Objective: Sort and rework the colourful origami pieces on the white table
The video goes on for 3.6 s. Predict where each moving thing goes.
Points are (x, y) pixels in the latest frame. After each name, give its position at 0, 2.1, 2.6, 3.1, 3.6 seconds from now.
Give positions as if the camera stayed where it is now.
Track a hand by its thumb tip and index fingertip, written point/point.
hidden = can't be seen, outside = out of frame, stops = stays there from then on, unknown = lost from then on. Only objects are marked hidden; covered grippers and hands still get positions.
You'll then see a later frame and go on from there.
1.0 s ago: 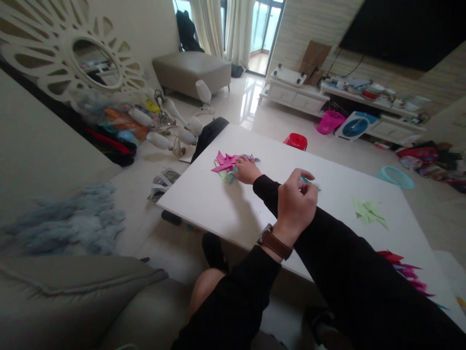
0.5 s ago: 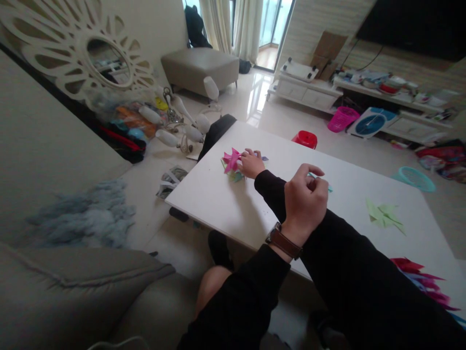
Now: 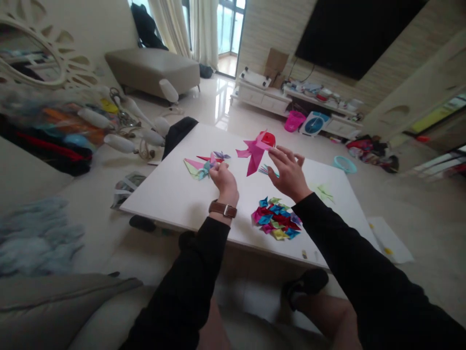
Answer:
pink paper pinwheel: (255, 152) (289, 206) (291, 209) (292, 211) (288, 207)
right hand: (269, 167)/(266, 153) (310, 210)/(304, 210) (310, 212)/(310, 206) (309, 213)/(308, 210) (312, 208)/(318, 209)

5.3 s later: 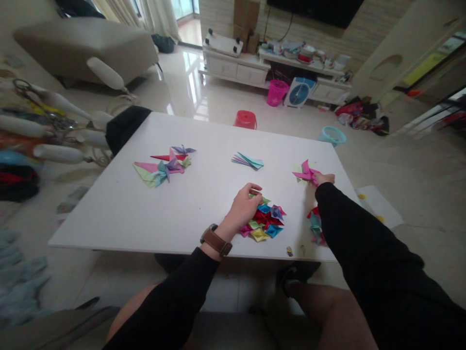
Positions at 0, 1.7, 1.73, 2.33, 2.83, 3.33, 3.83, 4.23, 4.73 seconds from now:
light blue paper crane: (162, 172) (187, 192) (192, 193) (293, 213) (300, 209) (297, 208) (292, 211) stops
left hand: (261, 197)/(262, 191) (186, 161)/(196, 167) (183, 160)/(194, 168) (278, 226)/(284, 211) (300, 219)/(293, 216) (299, 218)/(290, 213) (295, 216)/(289, 212) stops

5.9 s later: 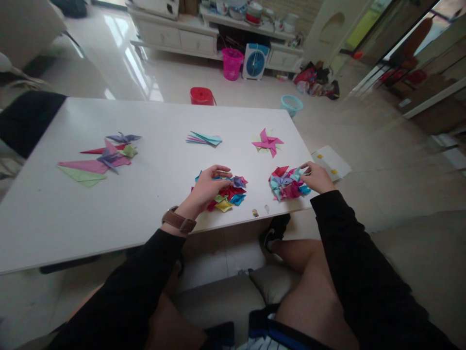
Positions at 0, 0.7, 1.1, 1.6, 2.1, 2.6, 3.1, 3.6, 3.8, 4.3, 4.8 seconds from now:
lavender paper crane: (108, 158) (108, 158) (108, 158) (108, 158) (115, 151) (240, 164) (245, 162) (243, 166) (242, 166) (240, 168) (237, 168)
left hand: (233, 183)/(231, 172) (225, 179)/(225, 170) (183, 169)/(183, 165) (135, 165)/(124, 162) (132, 157)/(128, 153) (233, 169)/(224, 167) (226, 156)/(227, 157) (246, 178)/(241, 171) (244, 175)/(240, 169) (243, 176)/(240, 170) (242, 175)/(238, 171)
right hand: (302, 177)/(299, 170) (296, 162)/(296, 159) (246, 182)/(246, 182) (232, 192)/(232, 195) (233, 190)/(234, 195) (254, 163)/(252, 168) (255, 159)/(257, 162) (249, 165)/(250, 165) (248, 166)/(249, 165) (248, 166)/(252, 157) (244, 167)/(245, 169)

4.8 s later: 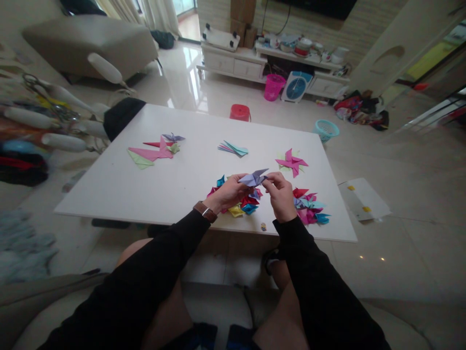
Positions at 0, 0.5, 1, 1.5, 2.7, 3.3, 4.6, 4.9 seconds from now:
lavender paper crane: (254, 179) (257, 179) (259, 179) (258, 179) (261, 181) (301, 192) hidden (299, 195)
left hand: (258, 186)/(255, 182) (258, 183)/(253, 179) (257, 182)/(256, 178) (256, 182)/(254, 179) (258, 183)/(256, 177) (257, 183)/(253, 177) (241, 181)/(241, 188) (237, 181)/(240, 185)
right hand: (262, 179)/(262, 182) (265, 181)/(267, 178) (264, 179)/(268, 181) (262, 181)/(265, 178) (266, 181)/(268, 181) (306, 191)/(306, 192) (278, 183)/(274, 193) (270, 184)/(261, 192)

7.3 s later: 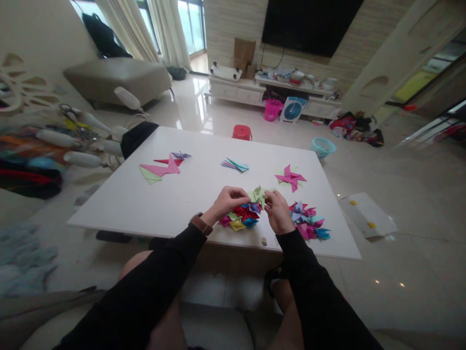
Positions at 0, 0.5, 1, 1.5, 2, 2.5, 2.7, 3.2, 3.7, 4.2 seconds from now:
light green paper crane: (258, 196) (254, 198) (254, 197) (253, 197) (253, 192) (253, 193) (254, 193) (256, 196) (340, 211) (335, 224)
left hand: (252, 200)/(247, 202) (251, 197)/(247, 197) (250, 195)/(249, 197) (250, 196)/(249, 197) (248, 191)/(247, 193) (250, 194)/(247, 196) (252, 195)/(248, 197) (245, 189)/(244, 193) (240, 185)/(241, 187) (240, 186)/(242, 187)
right hand: (265, 190)/(267, 193) (257, 193)/(260, 191) (257, 192)/(262, 190) (258, 192)/(263, 189) (260, 193)/(265, 197) (255, 194)/(256, 197) (254, 194)/(256, 196) (261, 192)/(262, 196) (343, 209)/(348, 210) (338, 221)/(341, 223)

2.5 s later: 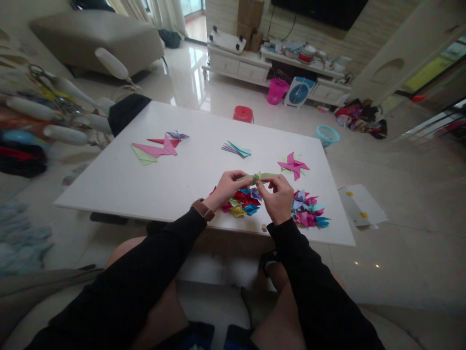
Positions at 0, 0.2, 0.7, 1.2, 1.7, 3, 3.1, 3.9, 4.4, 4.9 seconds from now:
light green paper crane: (257, 179) (259, 179) (261, 182) (343, 201) (335, 213) (330, 216) stops
light green paper airplane: (144, 156) (144, 156) (144, 156) (144, 156) (144, 156) (144, 156) (144, 156) (144, 156) (150, 163) (152, 160)
left hand: (255, 179)/(251, 182) (257, 181)/(252, 183) (250, 174)/(248, 179) (244, 170)/(245, 172) (245, 171)/(245, 173) (235, 177)/(239, 184) (230, 170)/(236, 178) unknown
right hand: (260, 180)/(260, 183) (259, 181)/(261, 183) (266, 179)/(267, 183) (346, 199)/(350, 200) (338, 211)/(340, 212) (278, 186)/(267, 192) (276, 181)/(265, 190) (264, 179)/(258, 191) (264, 182)/(259, 193) (264, 183)/(259, 193)

